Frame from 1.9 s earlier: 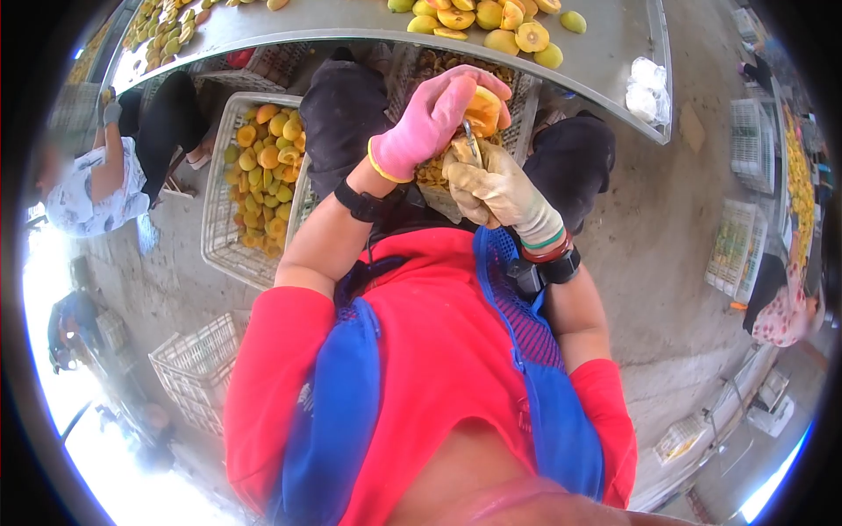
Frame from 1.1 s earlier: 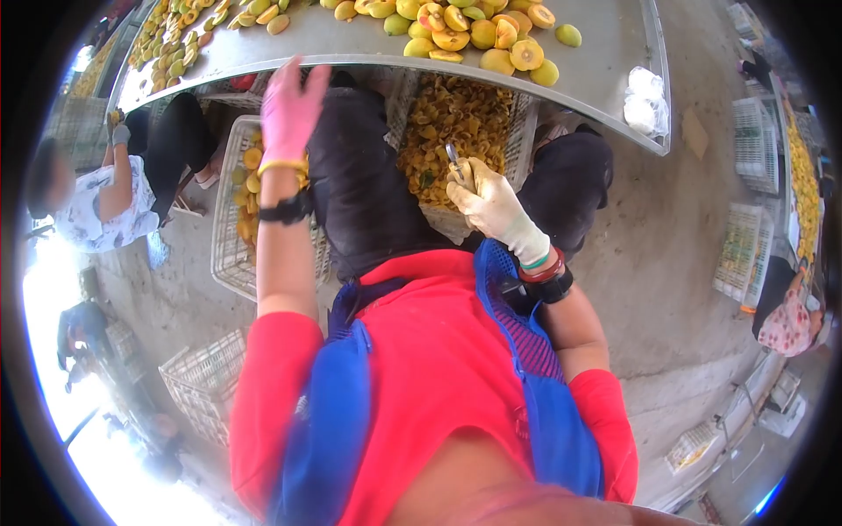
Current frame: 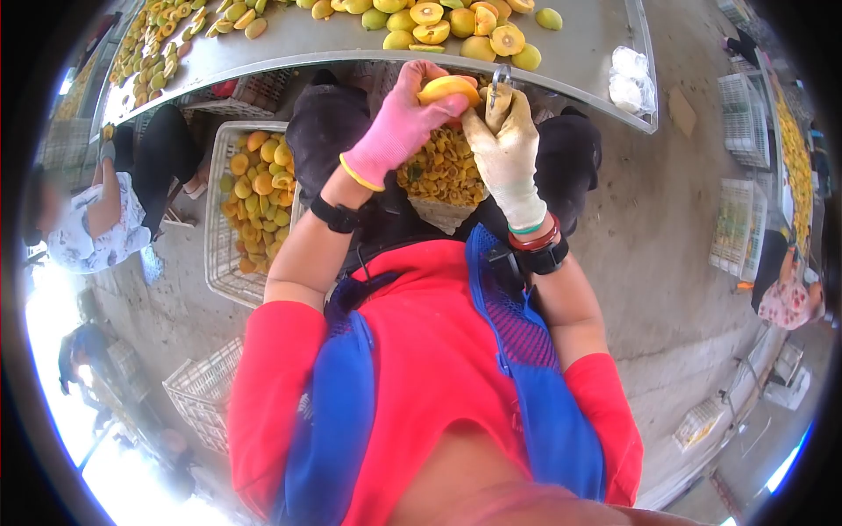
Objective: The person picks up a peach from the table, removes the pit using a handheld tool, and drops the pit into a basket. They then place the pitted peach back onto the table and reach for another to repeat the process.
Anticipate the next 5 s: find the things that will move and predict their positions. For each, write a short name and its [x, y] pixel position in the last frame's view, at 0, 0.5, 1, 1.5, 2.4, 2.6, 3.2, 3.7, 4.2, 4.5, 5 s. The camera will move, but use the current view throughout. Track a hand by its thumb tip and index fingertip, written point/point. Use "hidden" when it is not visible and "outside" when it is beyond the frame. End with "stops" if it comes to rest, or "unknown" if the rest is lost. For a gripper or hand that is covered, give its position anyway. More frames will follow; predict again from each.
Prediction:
metal pitting tool: [497, 95] [501, 113] [466, 122] [464, 142] [442, 168] [455, 159] [460, 144] [467, 138] [497, 119] [477, 134] [489, 132]
peach half: [447, 91] [457, 105] [452, 101] [453, 111] [366, 99] hidden hidden hidden hidden hidden hidden
peach half: [432, 33] [432, 33] [432, 33] [432, 33] [432, 33] [432, 33] [432, 33] [431, 18] [451, 64] [454, 93] [475, 113]
left hand: [461, 96]/[450, 72] [454, 90]/[461, 74] [423, 83]/[456, 67] [450, 113]/[459, 80] [329, 78]/[369, 68] [225, 144]/[218, 142] [421, 15]/[396, 0] [439, 24]/[414, 7] [459, 75]/[450, 36] [464, 94]/[455, 67] [462, 111]/[475, 82]
right hand: [468, 110]/[485, 93] [474, 130]/[490, 115] [448, 147]/[452, 142] [444, 159]/[446, 166] [434, 198]/[441, 201] [442, 178]/[444, 184] [450, 165]/[457, 171] [457, 158]/[466, 166] [480, 142]/[487, 131] [458, 159]/[465, 154] [464, 155]/[461, 155]

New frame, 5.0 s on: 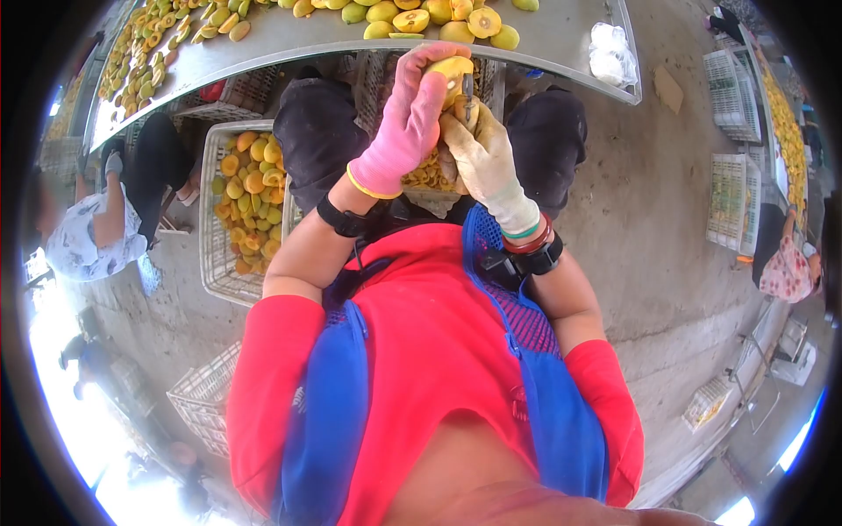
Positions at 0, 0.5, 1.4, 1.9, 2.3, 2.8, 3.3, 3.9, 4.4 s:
metal pitting tool: [467, 99] [454, 117] [430, 125] [425, 130] [442, 118] [456, 120] [468, 75] [462, 55] [489, 48]
peach half: [450, 79] [449, 95] [425, 90] hidden hidden hidden hidden hidden hidden
peach half: [410, 21] [410, 21] [410, 21] [410, 21] [410, 21] [419, 16] [427, 64] [420, 59] [449, 55]
left hand: [437, 78]/[448, 52] [427, 83]/[457, 66] [401, 54]/[449, 67] [212, 185]/[203, 192] [365, 26]/[350, 16] [427, 23]/[402, 2] [435, 71]/[425, 51] [435, 54]/[431, 46] [460, 57]/[455, 36]
right hand: [444, 123]/[442, 124] [438, 143]/[445, 148] [416, 143]/[427, 157] [417, 145]/[423, 151] [423, 140]/[431, 135] [444, 134]/[451, 144] [445, 88]/[455, 87] [438, 70]/[452, 68] [456, 64]/[469, 50]

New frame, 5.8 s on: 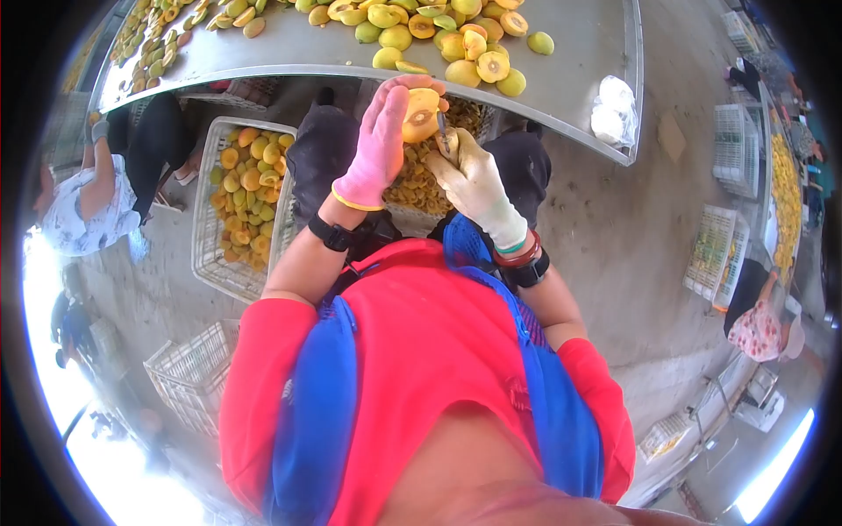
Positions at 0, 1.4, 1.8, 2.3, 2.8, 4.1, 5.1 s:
metal pitting tool: [443, 135] [418, 176] [418, 180] [414, 200] [423, 183] [454, 149] [440, 150]
peach half: [420, 114] [417, 145] [419, 147] [433, 176] hidden hidden hidden
peach half: hidden hidden hidden hidden hidden [435, 69] [437, 125]
left hand: [396, 86]/[428, 82] [387, 114]/[436, 125] [394, 130]/[436, 128] [439, 159]/[454, 177] [218, 153]/[207, 164] [434, 71]/[439, 52] [430, 120]/[445, 99]
right hand: [430, 160]/[443, 157] [397, 198]/[405, 200] [393, 197]/[404, 199] [398, 220]/[412, 228] [411, 201]/[412, 204] [435, 171]/[440, 168] [418, 168]/[425, 172]

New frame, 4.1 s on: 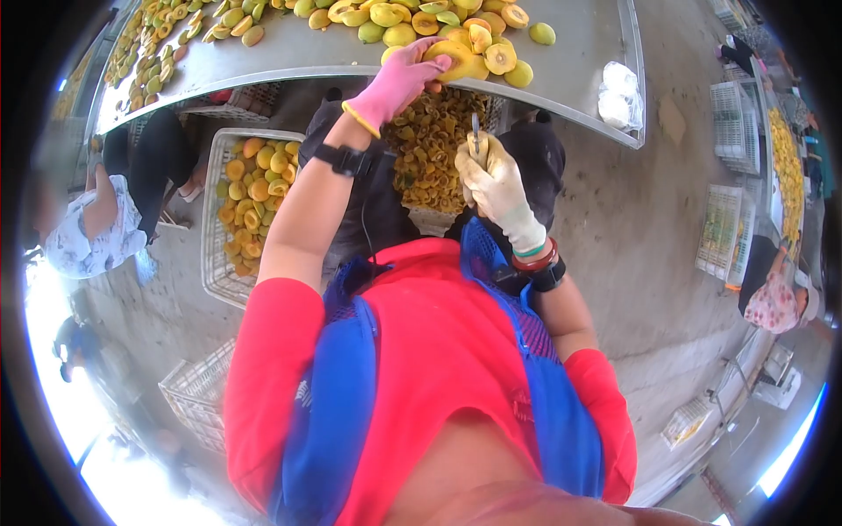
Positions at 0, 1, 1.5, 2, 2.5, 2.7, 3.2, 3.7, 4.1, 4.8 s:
metal pitting tool: [476, 138] [465, 137] [457, 146] [441, 160] [460, 163] [450, 163] [468, 156] [464, 135] stops
peach half: [449, 60] [461, 113] [452, 119] [443, 111] hidden hidden hidden hidden hidden hidden
peach half: [391, 55] [391, 55] [391, 55] [391, 55] [391, 55] [391, 55] [394, 54] [415, 86] [441, 119] [436, 93]
left hand: [449, 62]/[450, 44] [454, 107]/[466, 87] [450, 118]/[456, 96] [417, 89]/[453, 87] [258, 175]/[243, 174] [283, 118]/[269, 112] [419, 57]/[396, 43] [386, 48]/[441, 60] [419, 82]/[471, 92] [420, 78]/[449, 71]
right hand: [458, 161]/[463, 158] [444, 157]/[451, 161] [438, 163]/[452, 175] [435, 180]/[446, 193] [449, 177]/[454, 171] [449, 183]/[457, 175] [465, 175]/[474, 171] [455, 160]/[460, 146] [452, 160]/[463, 150] [441, 168]/[449, 155]

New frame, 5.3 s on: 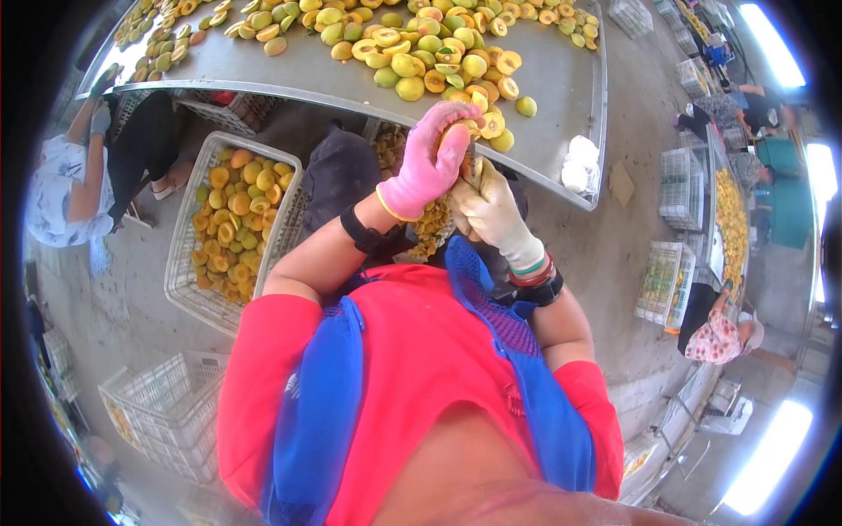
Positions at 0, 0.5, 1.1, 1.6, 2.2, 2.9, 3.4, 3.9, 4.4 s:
metal pitting tool: [471, 160] [461, 171] [442, 201] [439, 198] [456, 207] [485, 190] [482, 185] [487, 186] [492, 193]
peach half: [463, 134] [464, 146] [454, 179] hidden hidden hidden hidden hidden hidden
peach half: [491, 125] [491, 125] [491, 125] [491, 125] [491, 125] [471, 126] [469, 145] [480, 147] [485, 165]
left hand: [457, 124]/[473, 120] [453, 119]/[479, 130] [463, 155]/[471, 173] [233, 195]/[221, 205] [501, 123]/[504, 94] [484, 118]/[491, 130] [469, 119]/[490, 127] [477, 140]/[490, 117] [480, 156]/[500, 134]
right hand: [450, 182]/[453, 176] [442, 186]/[449, 184] [436, 217]/[436, 224] [432, 209]/[432, 201] [451, 216]/[457, 215] [474, 208]/[478, 201] [468, 203]/[474, 198] [471, 203]/[473, 204] [475, 203]/[473, 208]

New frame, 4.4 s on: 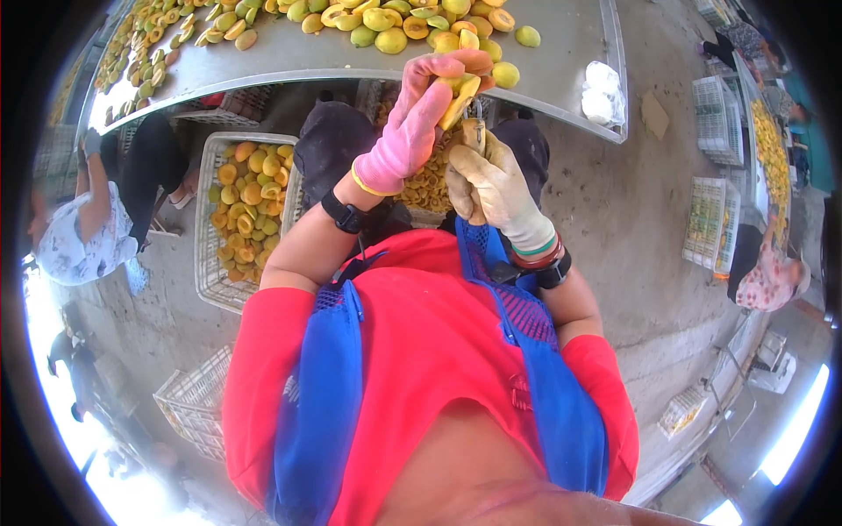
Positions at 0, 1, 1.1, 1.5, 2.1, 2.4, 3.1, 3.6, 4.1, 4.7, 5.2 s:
metal pitting tool: [475, 131] [460, 118] [459, 120] [457, 118] [457, 124] [462, 130] [450, 133] [448, 105] [478, 114] [470, 114] [487, 122]
peach half: [459, 100] [453, 93] [450, 93] [448, 89] [462, 88] [468, 97] [454, 87] [395, 68] hidden hidden hidden
left hand: [439, 89]/[464, 60] [440, 66]/[475, 72] [437, 68]/[471, 72] [442, 55]/[469, 78] [446, 51]/[482, 60] [447, 39]/[486, 89] [438, 18]/[485, 85] [385, 42]/[409, 43] [215, 186]/[215, 190] [393, 52]/[382, 31] [417, 34]/[402, 30]
right hand: [455, 147]/[456, 154] [438, 140]/[444, 139] [439, 141]/[442, 140] [437, 142]/[440, 135] [437, 134]/[443, 132] [443, 154]/[450, 153] [440, 161]/[437, 152] [433, 131]/[438, 135] [465, 131]/[466, 131] [458, 134]/[460, 133] [473, 142]/[477, 141]

